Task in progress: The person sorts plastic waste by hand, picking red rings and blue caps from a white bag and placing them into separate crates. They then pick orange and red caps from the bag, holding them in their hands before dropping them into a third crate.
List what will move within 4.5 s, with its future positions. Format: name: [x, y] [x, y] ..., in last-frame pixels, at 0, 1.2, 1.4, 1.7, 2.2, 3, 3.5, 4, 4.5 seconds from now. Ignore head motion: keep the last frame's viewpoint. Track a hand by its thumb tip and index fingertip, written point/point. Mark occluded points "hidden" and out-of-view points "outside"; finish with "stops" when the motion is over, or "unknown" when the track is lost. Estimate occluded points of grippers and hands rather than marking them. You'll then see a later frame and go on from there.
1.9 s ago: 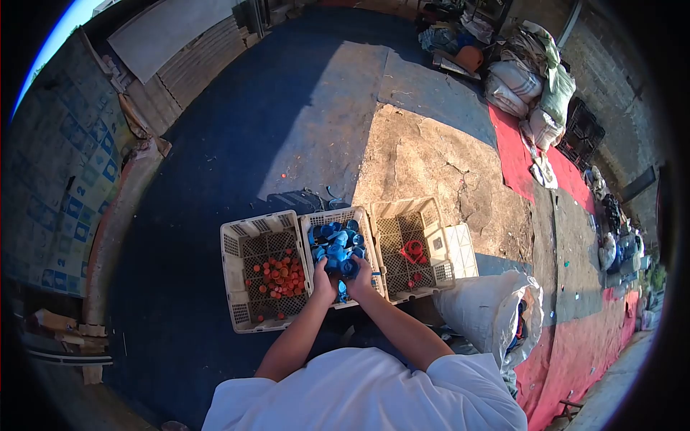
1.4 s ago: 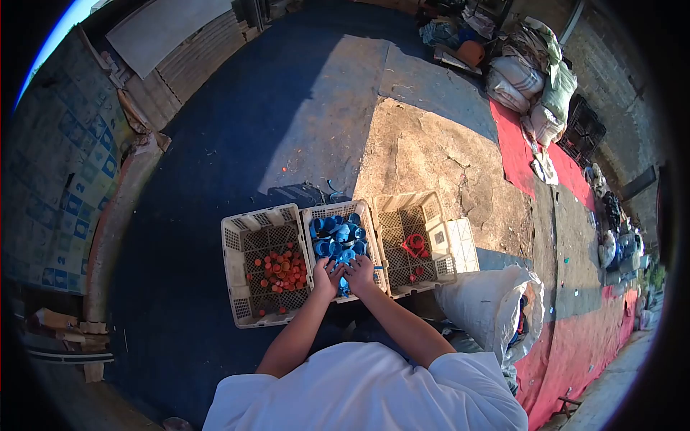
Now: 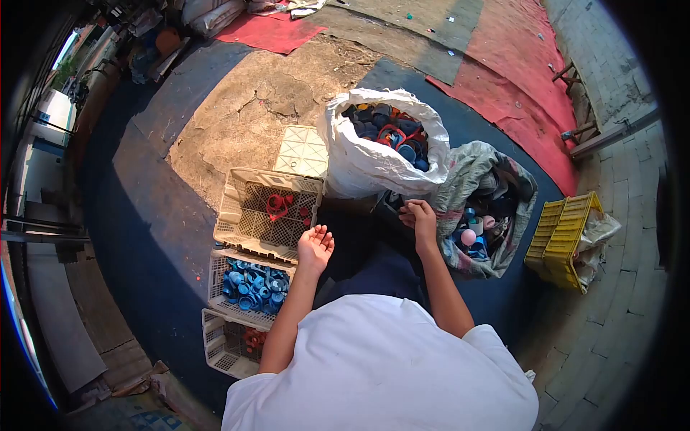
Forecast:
red plastic ring with handle: [390, 136] [394, 120] [396, 110] [386, 112] [358, 118] [343, 117] stops
red plastic ring with handle: hidden hidden hidden hidden [414, 123] [407, 126] [411, 120] [399, 134] [400, 133]
round blue cap: hidden hidden hidden hidden hidden [401, 119] [407, 120] [402, 140] hidden
left hand: [313, 228]/[318, 227] [342, 122]/[358, 119] [344, 120]/[360, 117] [347, 110]/[363, 114] [335, 104]/[358, 101] [322, 106]/[342, 100] stops
right hand: [412, 203]/[407, 203] [407, 121]/[410, 123] [414, 111]/[414, 114] [410, 115]/[408, 122] [407, 127]/[402, 133] [406, 126]/[405, 129] [413, 129]/[411, 130] [410, 145]/[404, 147] [410, 139]/[410, 147]

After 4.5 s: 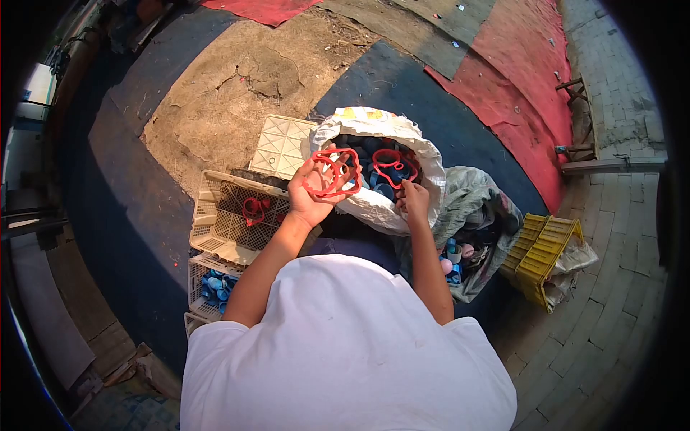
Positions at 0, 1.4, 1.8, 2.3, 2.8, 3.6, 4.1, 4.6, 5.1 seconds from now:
red plastic ring with handle: [332, 173] [334, 178] [334, 181] [333, 182] [333, 179] [332, 176] [334, 179] [303, 195] [252, 244]
red plastic ring with handle: [394, 168] [337, 181] [336, 183] [335, 184] [335, 181] [336, 177] [340, 181] [309, 195] [255, 240]
red plastic ring with handle: hidden hidden hidden hidden [397, 161] [345, 167] [348, 171] [319, 188] [259, 232]
left hand: [311, 158]/[334, 146] [304, 160]/[333, 150] [302, 160]/[332, 153] [303, 163]/[331, 154] [303, 160]/[331, 154] [302, 156]/[333, 149] [311, 164]/[332, 154] [266, 189]/[282, 173] [229, 250]/[234, 235]
right hand: [404, 179]/[402, 186] [384, 180]/[378, 194] [414, 174]/[414, 165] [405, 171]/[408, 153] [406, 166]/[409, 160] [348, 208]/[344, 199] [385, 171]/[391, 151] [336, 172]/[323, 162] [261, 215]/[253, 218]

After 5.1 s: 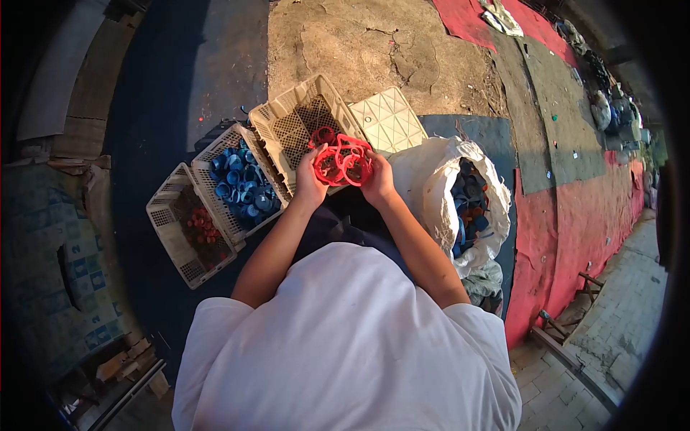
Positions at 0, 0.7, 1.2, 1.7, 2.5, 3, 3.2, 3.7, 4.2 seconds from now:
red plastic ring with handle: [336, 165] [302, 142] hidden hidden hidden hidden hidden hidden hidden
red plastic ring with handle: [344, 165] [304, 139] hidden hidden hidden hidden hidden hidden hidden
red plastic ring with handle: [354, 163] [307, 136] hidden hidden hidden hidden hidden hidden hidden
blue cap with strap: hidden hidden hidden hidden hidden hidden [460, 213] [496, 219] [483, 232]
left hand: [313, 151]/[326, 144] [281, 142]/[296, 142] [288, 157]/[293, 164] [312, 155]/[320, 159] [450, 231]/[459, 221] [447, 233]/[454, 223] [451, 234]/[459, 225] [484, 209]/[482, 202] [489, 213]/[487, 213]
right hand: [370, 152]/[358, 148] [327, 125]/[318, 137] [334, 133]/[331, 140] [378, 172]/[379, 170] [462, 211]/[474, 203] [445, 218]/[457, 201] [453, 215]/[461, 206] [494, 226]/[498, 221] [473, 232]/[493, 221]

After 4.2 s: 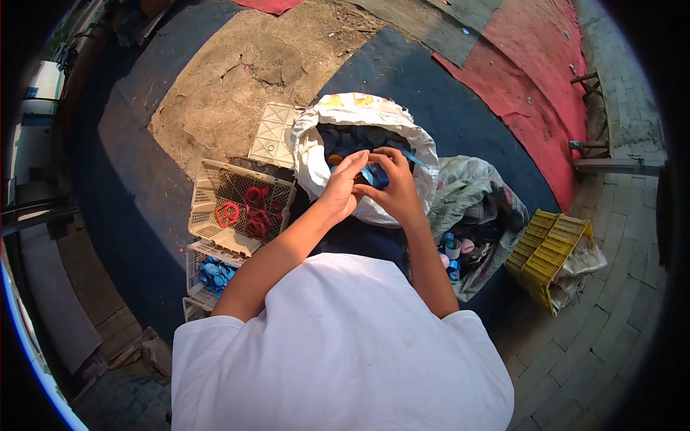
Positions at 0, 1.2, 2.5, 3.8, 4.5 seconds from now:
blue cap with strap: [374, 176] [342, 188] [338, 184] [321, 185] [325, 180]
blue cap with strap: hidden [401, 153] [397, 145] [336, 181] [341, 180]
blue cap with strap: hidden hidden hidden [376, 182] [391, 168]
left hand: [361, 155]/[369, 151] [328, 162]/[351, 155] [325, 164]/[343, 150] [307, 163]/[323, 157] [312, 161]/[329, 152]
right hand: [358, 189]/[369, 159] [404, 158]/[409, 147] [404, 159]/[408, 158] [396, 166]/[400, 167] [397, 163]/[400, 172]

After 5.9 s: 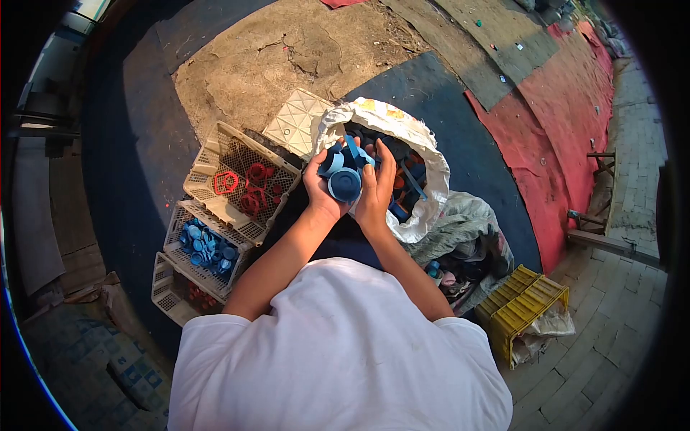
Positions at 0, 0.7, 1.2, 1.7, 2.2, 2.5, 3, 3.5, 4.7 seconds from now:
blue cap with strap: [332, 164] [299, 174] [240, 206] [176, 266] [175, 285] hidden hidden hidden hidden
blue cap with strap: [355, 156] [322, 169] [262, 196] [183, 257] [179, 279] hidden hidden hidden hidden
blue cap with strap: [345, 185] [321, 195] [262, 224] [188, 278] [183, 292] [183, 278] hidden hidden hidden
left hand: [323, 150]/[346, 137] [277, 156]/[307, 146] [214, 202]/[247, 178] [161, 272]/[173, 253] [163, 292]/[170, 277] [166, 279]/[183, 268] [171, 277]/[183, 268] [186, 283]/[189, 278] [322, 205]/[327, 201]
right hand: [366, 166]/[379, 143] [359, 165]/[347, 142] [277, 193]/[272, 171] [187, 250]/[184, 241] [177, 268]/[177, 269] [176, 264]/[180, 266] [171, 257]/[186, 248] [205, 265]/[210, 264] [397, 247]/[397, 241]

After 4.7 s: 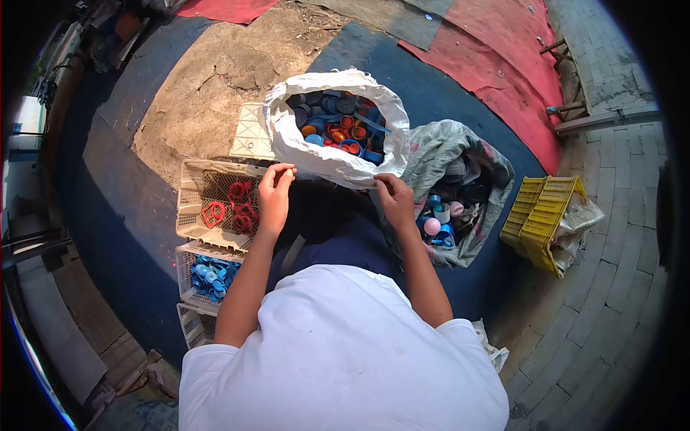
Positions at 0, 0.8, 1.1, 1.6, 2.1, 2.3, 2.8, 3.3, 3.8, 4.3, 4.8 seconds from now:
blue plastic cap: [373, 157] [373, 157] [348, 144] [342, 112] [324, 109] [357, 104] hidden hidden hidden hidden hidden
small red-orange cap: hidden [337, 138] [343, 132] [326, 103] [309, 105] [303, 105] [278, 107] [264, 112] [267, 109] [268, 109] [259, 107]
small orange cap: hidden hidden hidden hidden hidden hidden [351, 126] [340, 122] [326, 117] [301, 111] [282, 114]
left hand: [289, 172]/[293, 167] [322, 147]/[322, 143] [314, 125]/[322, 128] [326, 102]/[334, 105] [307, 104]/[328, 104] [301, 107]/[318, 109] [286, 112]/[300, 111] [276, 114]/[291, 112] [281, 111]/[296, 109] [278, 105]/[298, 101] [266, 105]/[279, 96]
right hand: [379, 183]/[377, 178] [352, 147]/[359, 142] [356, 147]/[360, 139] [346, 125]/[348, 115] [328, 128]/[334, 109] [358, 116]/[365, 109] [370, 131]/[380, 126] [336, 136]/[342, 133] [329, 118]/[333, 116] [306, 116]/[309, 111] [340, 104]/[341, 100]

